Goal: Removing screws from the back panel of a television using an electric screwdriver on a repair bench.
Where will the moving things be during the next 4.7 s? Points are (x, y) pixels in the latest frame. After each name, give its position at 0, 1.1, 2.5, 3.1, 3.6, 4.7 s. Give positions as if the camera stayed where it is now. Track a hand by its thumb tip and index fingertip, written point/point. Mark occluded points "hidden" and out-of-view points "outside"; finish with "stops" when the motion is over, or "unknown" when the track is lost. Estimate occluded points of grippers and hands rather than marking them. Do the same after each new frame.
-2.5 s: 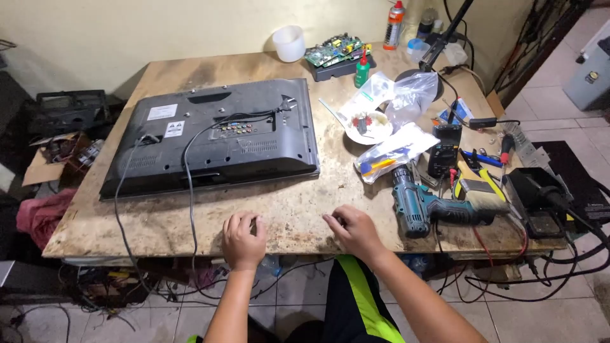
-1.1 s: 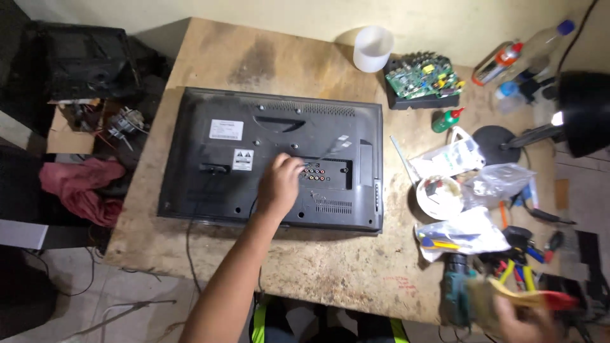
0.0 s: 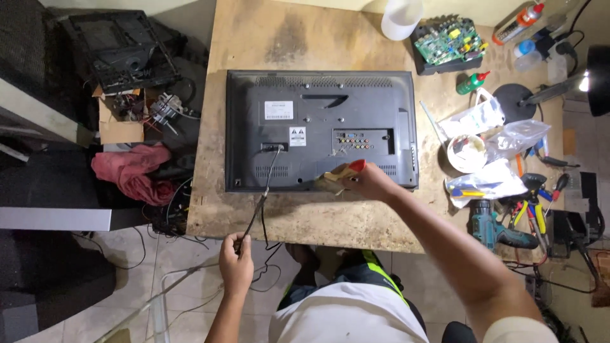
black power cord: (244, 238) (279, 225) (309, 214) (338, 177) (342, 183) (255, 200)
paintbrush with red-tipped handle: (341, 174) (419, 92) (459, 107) (455, 82) (387, 77) (286, 96)
left hand: (246, 238)/(246, 237) (287, 222)/(284, 222) (319, 210)/(316, 211) (352, 184)/(350, 168) (358, 183)/(348, 168) (261, 190)/(243, 181)
right hand: (339, 182)/(332, 174) (407, 104)/(404, 102) (456, 114)/(456, 109) (443, 95)/(447, 94) (381, 82)/(382, 87) (290, 103)/(284, 95)

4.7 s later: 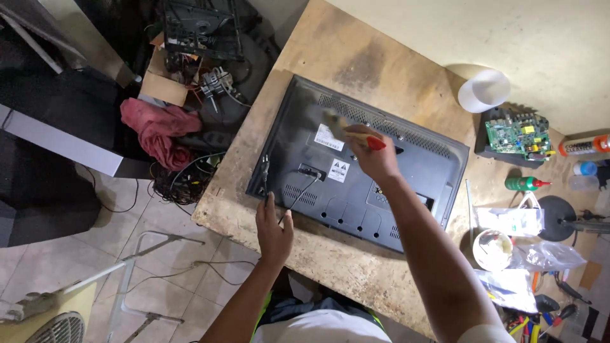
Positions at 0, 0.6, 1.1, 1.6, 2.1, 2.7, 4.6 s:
black power cord: (274, 217) (272, 223) (261, 234) (270, 234) (239, 193) (239, 211) (251, 206)
paintbrush with red-tipped handle: (353, 135) (359, 180) (308, 132) (312, 166) (302, 195) (322, 162) (419, 86)
left hand: (286, 212)/(272, 194) (279, 215)/(264, 197) (266, 223)/(247, 206) (282, 229)/(261, 210) (260, 191)/(230, 171) (264, 209)/(236, 189) (276, 202)/(245, 184)
right hand: (350, 140)/(348, 130) (365, 174)/(362, 171) (305, 145)/(302, 136) (312, 165)/(313, 163) (305, 205)/(302, 199) (315, 177)/(311, 171) (408, 92)/(407, 89)

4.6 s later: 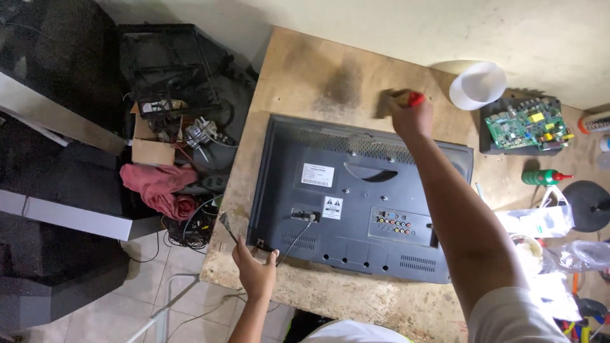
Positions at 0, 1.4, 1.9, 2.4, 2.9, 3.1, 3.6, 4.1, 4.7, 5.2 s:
black power cord: (250, 259) (251, 256) (255, 263) (257, 262) (258, 261) (258, 260) (277, 275) (283, 273) (304, 206) (307, 205)
paintbrush with red-tipped handle: (400, 99) (478, 127) (292, 80) (274, 103) (350, 102) (351, 159) (323, 203) (326, 192) (344, 221) (343, 222)
left hand: (275, 250)/(240, 237) (276, 250)/(241, 237) (277, 253)/(240, 239) (278, 249)/(240, 237) (279, 252)/(242, 239) (278, 252)/(244, 241) (289, 269)/(268, 253) (296, 269)/(281, 255) (316, 209)/(310, 208) (315, 211)/(313, 204)
right hand: (389, 107)/(388, 105) (473, 124)/(475, 131) (291, 86)/(291, 81) (278, 99)/(278, 98) (346, 111)/(341, 108) (351, 158)/(350, 155) (323, 209)/(325, 208) (324, 205)/(321, 201) (343, 232)/(341, 224) (342, 228)/(344, 219)

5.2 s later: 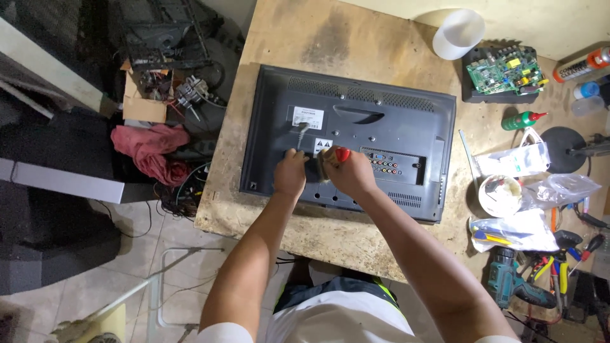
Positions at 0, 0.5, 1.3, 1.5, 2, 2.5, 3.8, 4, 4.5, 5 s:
black power cord: (295, 155) (251, 126) (224, 184) (226, 190) (230, 201) (228, 207) (227, 202) stops
paintbrush with red-tipped handle: (330, 160) (302, 158) (449, 148) (359, 171) (410, 219) (378, 231) (236, 202) (264, 184) (289, 191) (317, 151)
left hand: (304, 160)/(302, 154) (267, 120)/(262, 113) (233, 180)/(212, 167) (236, 188)/(214, 176) (243, 206)/(218, 190) (239, 213)/(221, 194) (233, 229)/(215, 214) (227, 229)/(213, 216) (280, 209)/(268, 193) (291, 212)/(277, 196)
right hand: (329, 165)/(330, 159) (303, 163)/(305, 154) (434, 154)/(436, 148) (363, 180)/(357, 172) (402, 229)/(403, 226) (378, 248)/(372, 237) (243, 212)/(237, 205) (266, 189)/(263, 179) (308, 197)/(305, 188) (320, 153)/(327, 153)

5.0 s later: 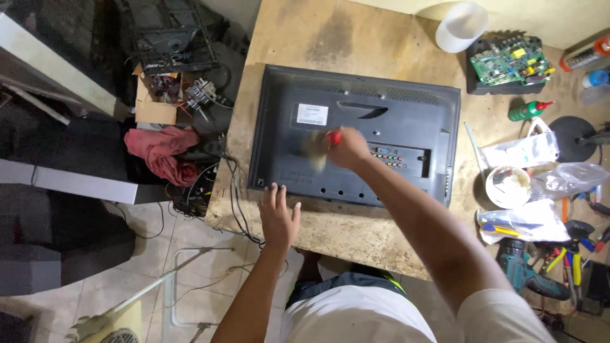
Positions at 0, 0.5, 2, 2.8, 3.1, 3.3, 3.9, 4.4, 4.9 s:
paintbrush with red-tipped handle: (323, 145) (384, 115) (476, 210) (505, 218) stops
crumpled clear plastic bag: (569, 180) (569, 180) (569, 180) (608, 190) (602, 196) outside stops
plastic bag of pry tools: (521, 222) (521, 222) (521, 222) (521, 222) (521, 222) (522, 222) outside outside outside
small plastic bag with blue label: (519, 152) (519, 152) (519, 152) (519, 152) (500, 162) (521, 163) (575, 168) outside outside
shallow white bowl: (508, 187) (508, 187) (508, 187) (508, 187) (508, 187) (508, 187) (508, 187) (508, 187) (491, 189)
left hand: (298, 205)/(284, 189) (362, 210)/(367, 185) (377, 212)/(380, 172) (437, 203)/(449, 176) (474, 184)/(488, 158) (507, 169)/(507, 140) (572, 161)/(567, 148) (574, 162)/(570, 163) (487, 146)/(496, 146)
right hand: (326, 147)/(333, 147) (385, 117)/(382, 116) (466, 222)/(463, 210) outside outside (563, 234)/(562, 243) outside outside (566, 233)/(599, 229)

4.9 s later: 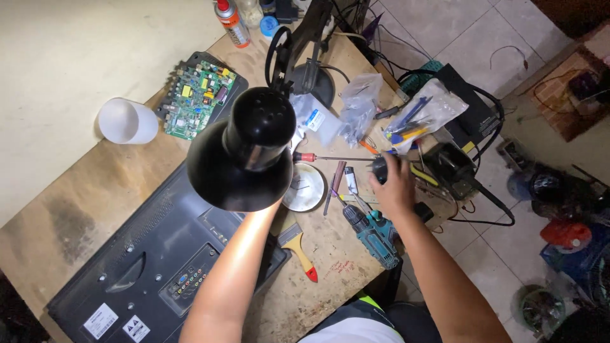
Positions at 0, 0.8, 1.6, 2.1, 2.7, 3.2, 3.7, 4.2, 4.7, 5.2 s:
shallow white bowl: (302, 188) (347, 168) (310, 217) (341, 170) (334, 178) stops
teal cordless screwdriver: (376, 236) (376, 236) (378, 230) (375, 266) (365, 268) (365, 268) (369, 273) (372, 301) (326, 298) (373, 283)
thin translucent stick: (268, 188) (268, 188) (268, 188) (268, 188) (296, 180) (295, 206) (357, 160) hidden hidden hidden
left hand: (266, 159)/(273, 149) (327, 163)/(328, 162) (291, 213)/(291, 207) (318, 173)/(317, 172) (304, 182)/(302, 186) (291, 182)/(287, 180) (363, 183)/(355, 178) (240, 290)/(232, 285) (239, 323)/(206, 296) (285, 262)/(273, 246)
right hand: (369, 178)/(381, 154) (373, 180)/(390, 155) (356, 240)/(372, 222) (359, 275)/(366, 254) (353, 236)/(356, 225) (366, 223)/(362, 211) (389, 265)/(381, 267) (395, 306)/(367, 274) (330, 312)/(340, 306) (365, 298)/(379, 291)

